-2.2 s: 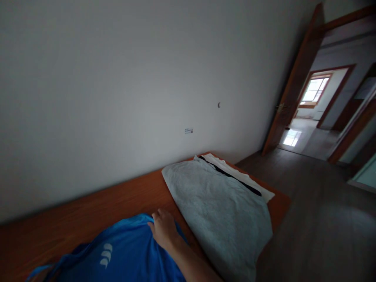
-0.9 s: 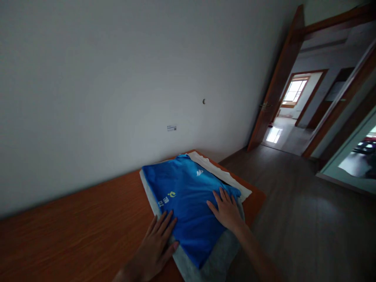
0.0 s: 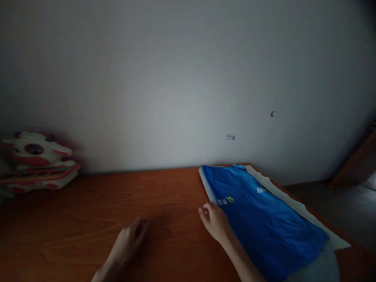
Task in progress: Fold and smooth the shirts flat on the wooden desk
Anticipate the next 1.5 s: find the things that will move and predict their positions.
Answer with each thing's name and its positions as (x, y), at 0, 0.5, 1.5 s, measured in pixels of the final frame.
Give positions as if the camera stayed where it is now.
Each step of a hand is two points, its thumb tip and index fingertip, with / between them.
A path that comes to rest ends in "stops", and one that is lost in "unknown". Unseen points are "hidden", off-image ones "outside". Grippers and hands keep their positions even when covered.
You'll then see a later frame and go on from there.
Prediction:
left hand: (147, 224)/(147, 228) (149, 228)/(148, 235) (146, 225)/(145, 234)
right hand: (203, 209)/(203, 211) (186, 215)/(191, 227) (190, 218)/(192, 224)

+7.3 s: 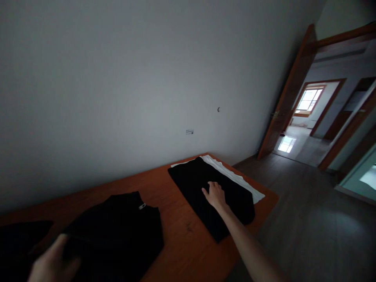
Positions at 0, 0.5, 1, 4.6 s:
white shirt: (235, 177) (235, 177) (235, 177) outside
right hand: (205, 189)/(207, 184) (213, 182)/(214, 184) (205, 191)/(208, 188) (168, 222)/(168, 223)

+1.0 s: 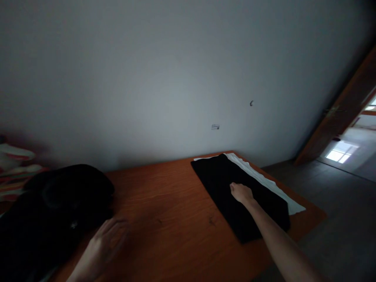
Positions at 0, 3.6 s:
white shirt: (267, 183) (75, 193)
left hand: (127, 233)/(129, 227) (13, 221)/(10, 207)
right hand: (229, 189)/(232, 186) (193, 210)/(192, 211)

